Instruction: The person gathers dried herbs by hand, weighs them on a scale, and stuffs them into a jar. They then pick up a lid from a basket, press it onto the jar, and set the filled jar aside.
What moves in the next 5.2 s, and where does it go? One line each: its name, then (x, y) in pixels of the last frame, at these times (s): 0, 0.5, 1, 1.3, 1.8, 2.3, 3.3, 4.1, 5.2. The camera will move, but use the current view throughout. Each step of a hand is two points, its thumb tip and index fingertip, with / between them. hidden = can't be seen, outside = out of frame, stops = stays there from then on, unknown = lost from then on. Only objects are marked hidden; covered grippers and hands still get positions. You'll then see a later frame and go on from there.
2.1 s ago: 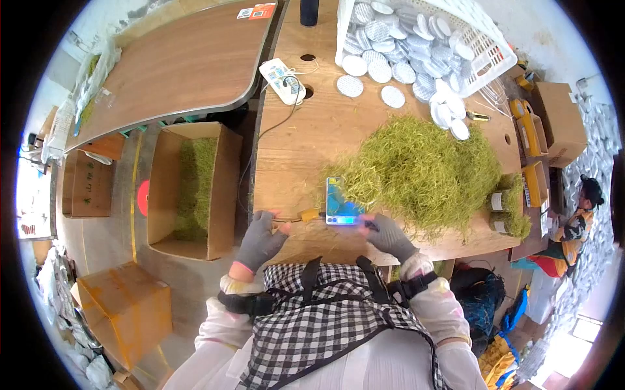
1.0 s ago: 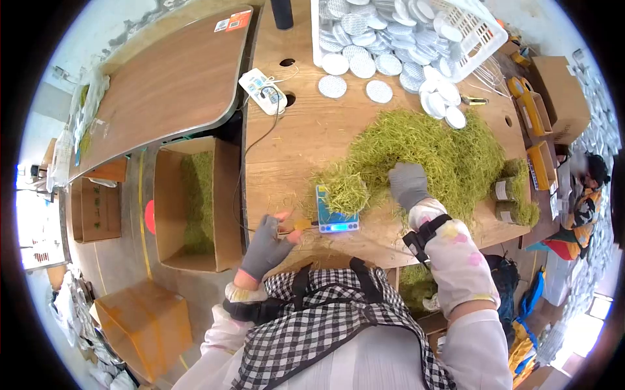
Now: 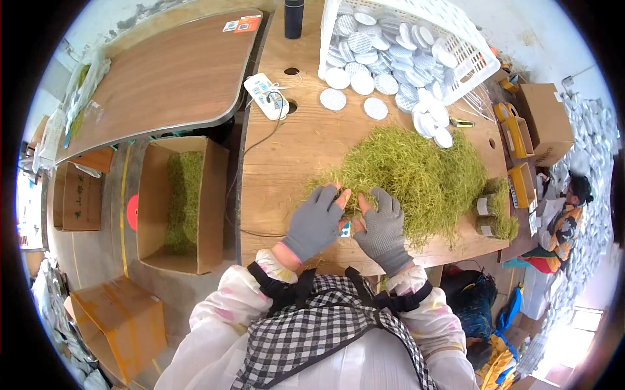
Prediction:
left hand: (342, 219)/(349, 190) (342, 218)/(347, 192) (312, 230)/(291, 184) (281, 242)/(256, 207) (285, 236)/(265, 202) (325, 230)/(312, 192) (297, 228)/(282, 196) (327, 229)/(313, 192) (340, 208)/(351, 191)
right hand: (357, 221)/(363, 197) (352, 216)/(358, 200) (359, 239)/(359, 235) (373, 214)/(375, 207) (361, 254)/(351, 235) (372, 219)/(381, 198) (364, 252)/(365, 249) (354, 224)/(374, 184) (375, 122)/(391, 114)

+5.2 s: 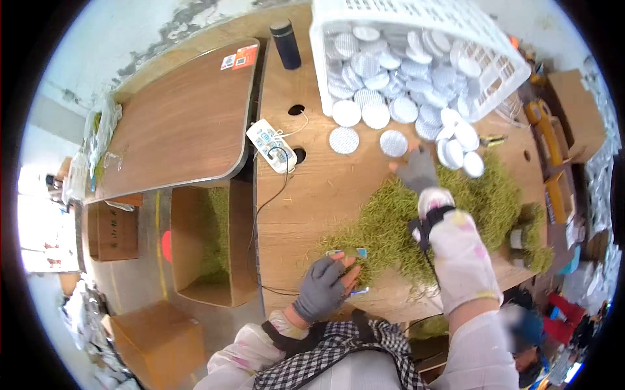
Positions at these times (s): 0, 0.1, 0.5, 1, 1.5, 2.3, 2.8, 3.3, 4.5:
clear jar of dried herbs: (353, 272) (354, 270) (353, 271) (343, 279) (336, 280) (342, 279) (328, 276) (319, 297) (365, 309)
round silver lid: (394, 143) (394, 143) (385, 141) (354, 278) (352, 270) (349, 272) (346, 285) (342, 303) (336, 304)
left hand: (349, 281)/(358, 267) (348, 281)/(358, 268) (349, 282)/(354, 270) (347, 286)/(344, 275) (335, 291)/(328, 275) (328, 282)/(327, 274) (316, 283)/(319, 273) (285, 280)/(310, 270) (325, 305)/(333, 290)
right hand: (392, 164)/(410, 149) (389, 154)/(408, 137) (378, 150)/(391, 134) (346, 290)/(351, 256) (344, 282)/(356, 251) (339, 284)/(345, 253) (330, 288)/(325, 263) (316, 320)/(333, 277) (372, 312)/(387, 279)

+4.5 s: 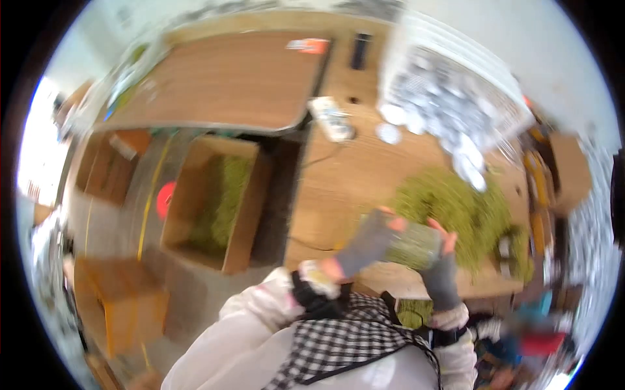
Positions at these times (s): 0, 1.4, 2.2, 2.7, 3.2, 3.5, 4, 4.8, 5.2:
clear jar of dried herbs: (512, 248) (514, 250) (452, 245) (389, 228) (389, 228) (389, 228) (389, 228) (392, 230) (393, 232)
left hand: (399, 220)/(397, 218) (369, 239)/(361, 225) (360, 234)/(355, 218) (321, 244)/(315, 227) (326, 241)/(322, 225) (333, 243)/(323, 229) (371, 253)/(362, 214) (389, 249)/(389, 205) (389, 249)/(397, 215)
right hand: (421, 245)/(431, 222) (508, 243)/(516, 260) (449, 256)/(478, 235) (389, 249)/(420, 218) (382, 275)/(379, 259) (390, 273)/(383, 255) (408, 245)/(417, 220) (410, 227)/(414, 215) (398, 241)/(401, 223)

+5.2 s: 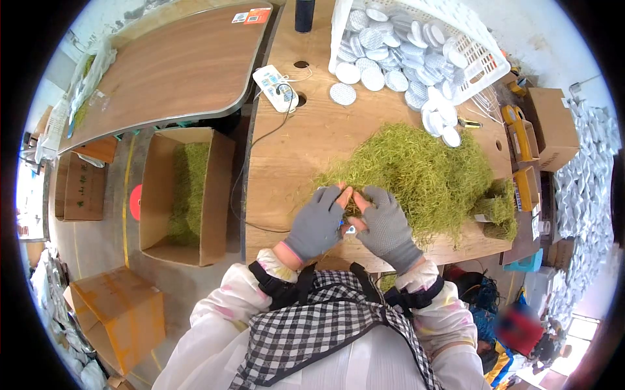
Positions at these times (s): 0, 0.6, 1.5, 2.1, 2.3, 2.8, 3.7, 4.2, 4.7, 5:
left hand: (347, 226)/(350, 187) (338, 237)/(337, 191) (300, 235)/(293, 217) (332, 228)/(322, 192) (342, 224)/(332, 186) (343, 225)/(339, 186) (340, 226)/(327, 185) (341, 212)/(342, 182) (337, 213)/(345, 187) (336, 214)/(344, 188)
right hand: (355, 216)/(357, 195) (356, 214)/(362, 190) (345, 251)/(335, 229) (376, 224)/(381, 209) (367, 204)/(375, 189) (386, 192)/(390, 186) (361, 227)/(373, 188) (351, 212)/(354, 194) (359, 129)/(372, 112) (333, 102)/(351, 86)

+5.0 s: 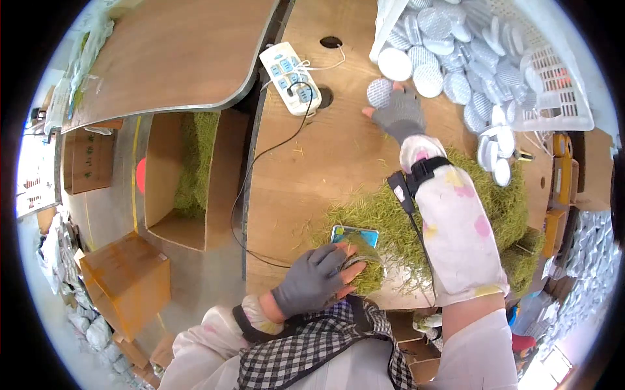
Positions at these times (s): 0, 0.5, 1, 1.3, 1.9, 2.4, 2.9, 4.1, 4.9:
clear jar of dried herbs: (361, 271) (363, 270) (351, 266) (352, 268) (338, 269) (331, 263) (338, 259) (378, 349) (363, 337)
round silver lid: (381, 94) (402, 225) (381, 274) (377, 275) (358, 290) (340, 286) (349, 281) outside outside
left hand: (346, 286)/(361, 263) (350, 287)/(361, 266) (348, 298)/(341, 269) (340, 293)/(340, 281) (325, 290)/(327, 278) (323, 283)/(326, 267) (331, 279)/(329, 263) outside outside/(360, 360)
right hand: (370, 109)/(398, 86) (393, 245)/(406, 203) (364, 284)/(394, 251) (359, 285)/(393, 251) (345, 292)/(378, 267) (335, 287)/(349, 260) (342, 281)/(360, 257) (445, 370)/(411, 351) outside/(466, 386)

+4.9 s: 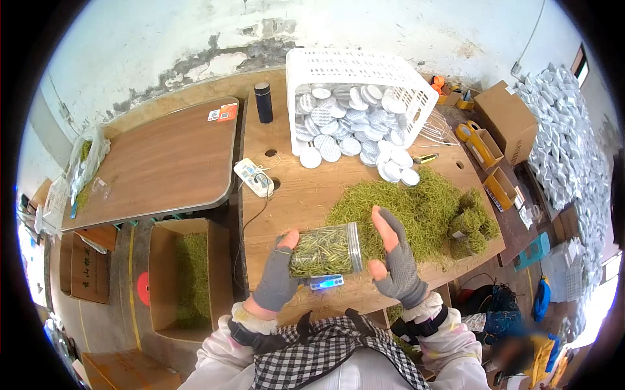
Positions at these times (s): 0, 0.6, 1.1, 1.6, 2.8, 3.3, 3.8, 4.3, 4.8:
clear jar of dried herbs: (322, 251) (336, 269) (355, 274) (401, 304) hidden hidden hidden hidden hidden
round silver lid: (354, 248) (337, 265) (323, 279) hidden hidden hidden hidden hidden hidden
clear jar of dried herbs: hidden hidden (470, 246) (470, 246) (470, 246) (470, 246) (475, 237) (421, 246) (324, 256)
left hand: (300, 234)/(310, 230) (333, 308)/(297, 262) (353, 289)/(344, 254) (403, 308)/(400, 281) (363, 292)/(368, 277) (345, 283)/(344, 262) (323, 278)/(312, 263) unknown
right hand: (369, 255)/(377, 211) (377, 227)/(347, 211) (375, 247)/(354, 245) (436, 294)/(421, 280) outside (446, 319)/(472, 313) (465, 239)/(485, 232) unknown

